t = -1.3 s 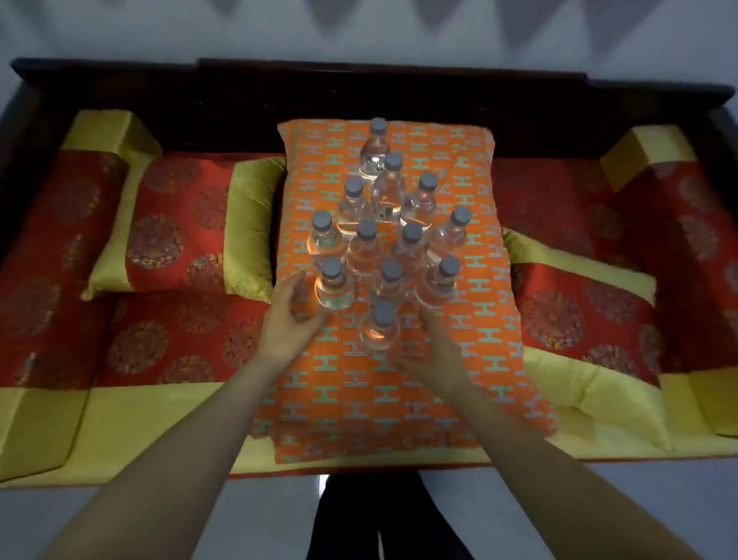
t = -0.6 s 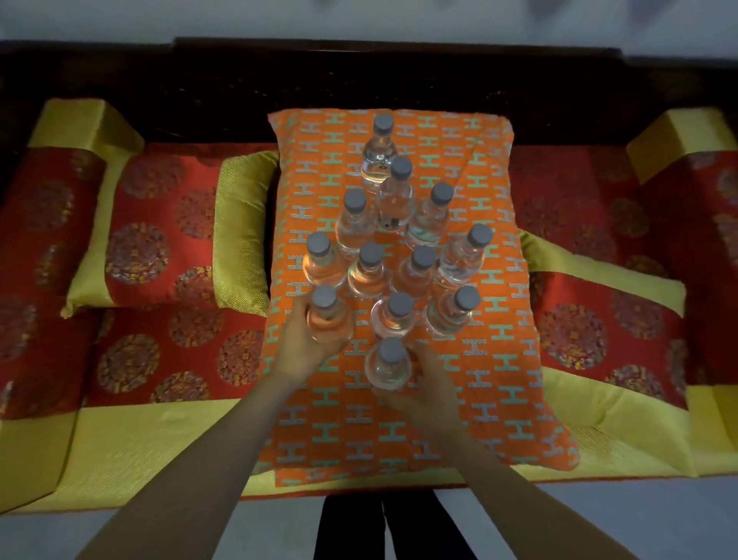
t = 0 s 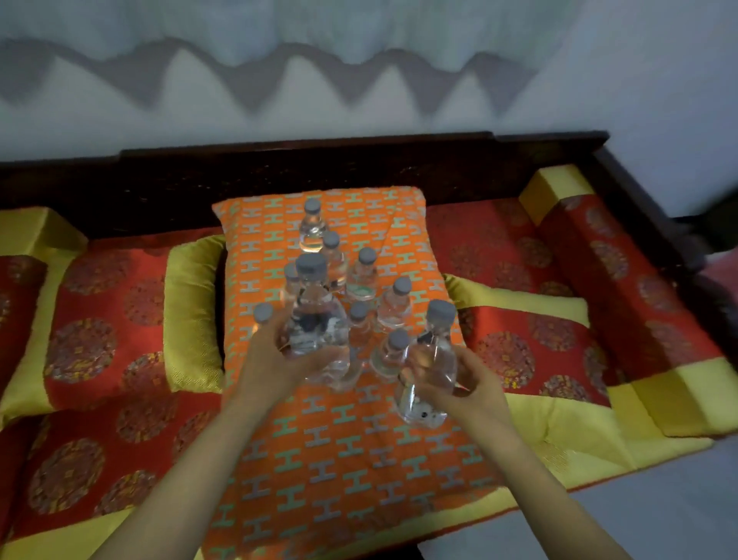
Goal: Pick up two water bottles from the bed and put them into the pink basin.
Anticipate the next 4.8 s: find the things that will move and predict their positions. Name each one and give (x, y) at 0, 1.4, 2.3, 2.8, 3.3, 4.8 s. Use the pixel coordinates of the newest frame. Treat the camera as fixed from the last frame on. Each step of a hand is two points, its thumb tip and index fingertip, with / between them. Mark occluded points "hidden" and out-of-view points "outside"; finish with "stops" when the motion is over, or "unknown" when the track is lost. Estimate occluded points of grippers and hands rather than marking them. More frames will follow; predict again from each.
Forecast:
clear water bottle with grey cap: (316, 315) outside outside outside outside outside
clear water bottle with grey cap: (428, 369) outside outside outside outside outside
left hand: (347, 350)/(325, 311) outside outside outside outside outside
right hand: (411, 388)/(428, 355) outside outside outside outside outside

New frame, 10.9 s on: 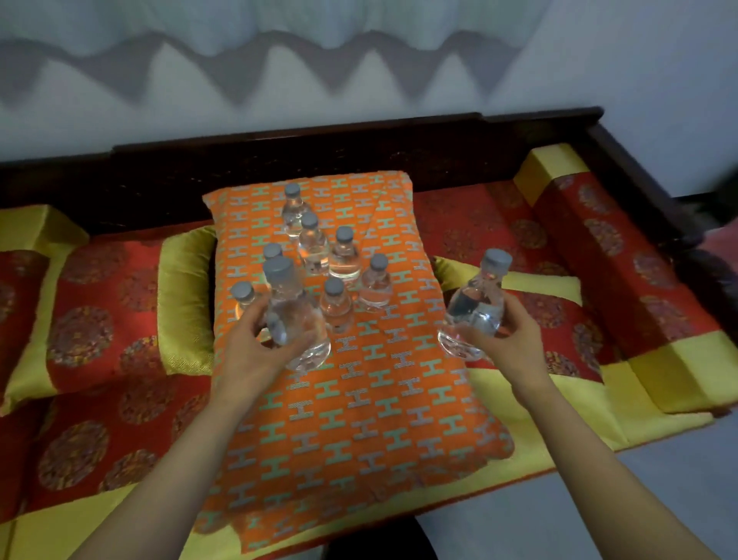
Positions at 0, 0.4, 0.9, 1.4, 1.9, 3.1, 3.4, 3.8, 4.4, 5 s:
clear water bottle with grey cap: (296, 320) (415, 314) (665, 363) outside outside outside outside outside outside outside
clear water bottle with grey cap: (475, 309) (635, 364) outside outside outside outside outside outside outside outside
left hand: (318, 334)/(285, 295) (449, 344)/(436, 304) outside outside outside outside outside outside outside outside
right hand: (455, 332)/(473, 298) (629, 392)/(658, 354) outside outside outside outside outside outside outside outside

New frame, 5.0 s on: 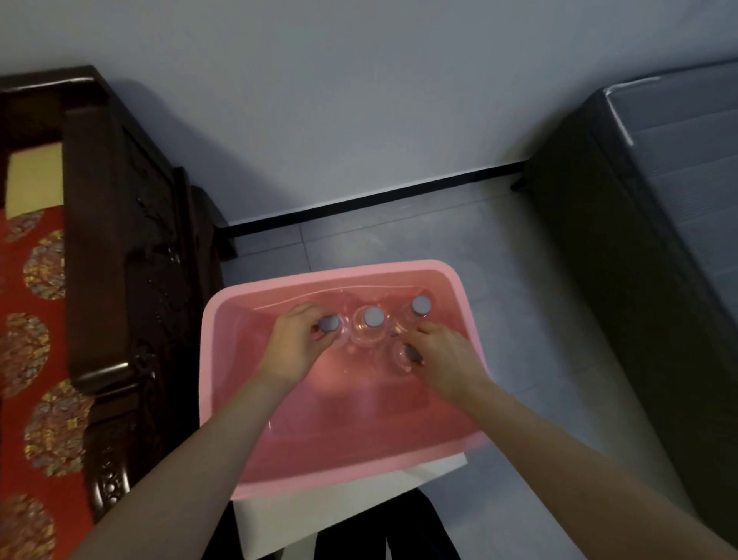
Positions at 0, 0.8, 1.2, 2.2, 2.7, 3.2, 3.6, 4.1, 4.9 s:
left hand: (340, 329)/(337, 321) (288, 314)/(270, 283) unknown
right hand: (416, 358)/(407, 345) (422, 315)/(425, 281) outside/(19, 208) unknown

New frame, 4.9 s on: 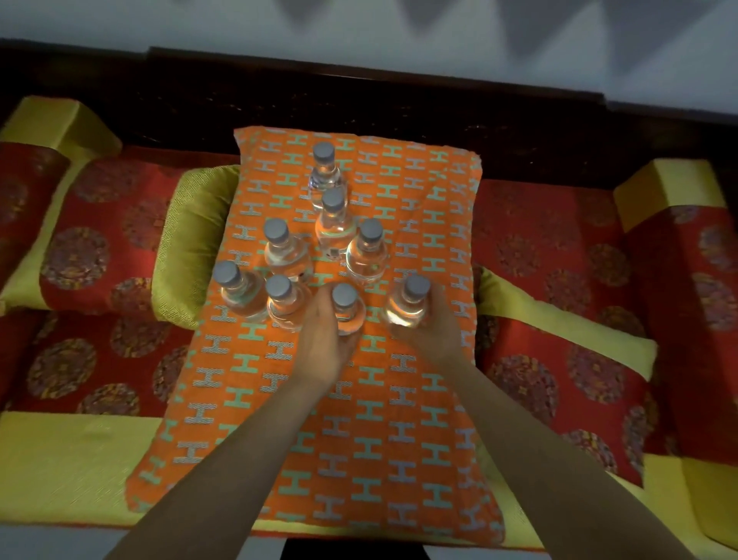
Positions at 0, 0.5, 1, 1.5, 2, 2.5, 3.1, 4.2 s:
clear water bottle with grey cap: (346, 308) (348, 309) (329, 325) (500, 433) outside outside outside outside
clear water bottle with grey cap: (408, 303) (448, 311) (543, 378) outside outside hidden outside outside
left hand: (367, 326)/(345, 285) (376, 331)/(348, 291) (358, 359)/(330, 278) (545, 502)/(551, 437) outside outside outside outside
right hand: (387, 322)/(411, 288) (424, 329)/(451, 295) (517, 398)/(550, 361) outside outside unknown

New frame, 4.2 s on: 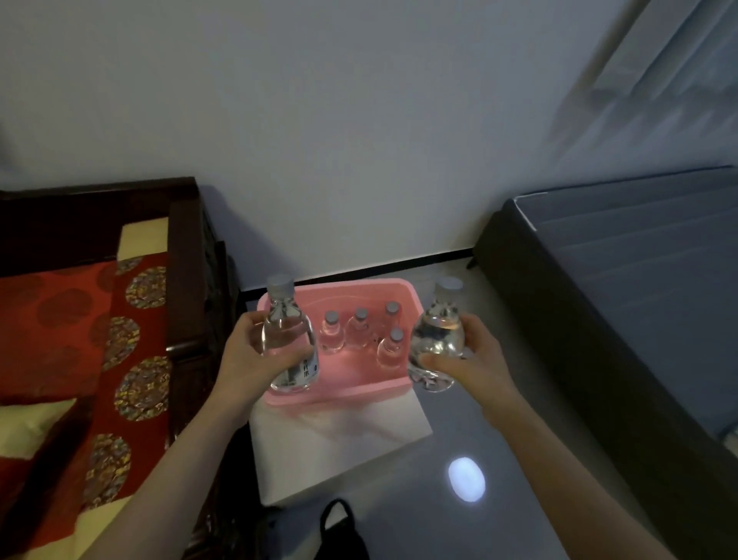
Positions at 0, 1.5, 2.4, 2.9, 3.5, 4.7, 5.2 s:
clear water bottle with grey cap: (288, 339) (299, 327) (303, 317) (304, 319) (304, 321) hidden hidden
clear water bottle with grey cap: (437, 339) (355, 348) (353, 335) (357, 338) (357, 338) hidden hidden
left hand: (318, 355)/(283, 318) (317, 330)/(295, 318) (316, 323)/(306, 302) (304, 328)/(306, 317) (302, 330)/(305, 317) unknown
right hand: (423, 367)/(437, 327) (352, 360)/(355, 336) (354, 353)/(349, 332) (371, 342)/(360, 338) (366, 349)/(358, 334) outside unknown

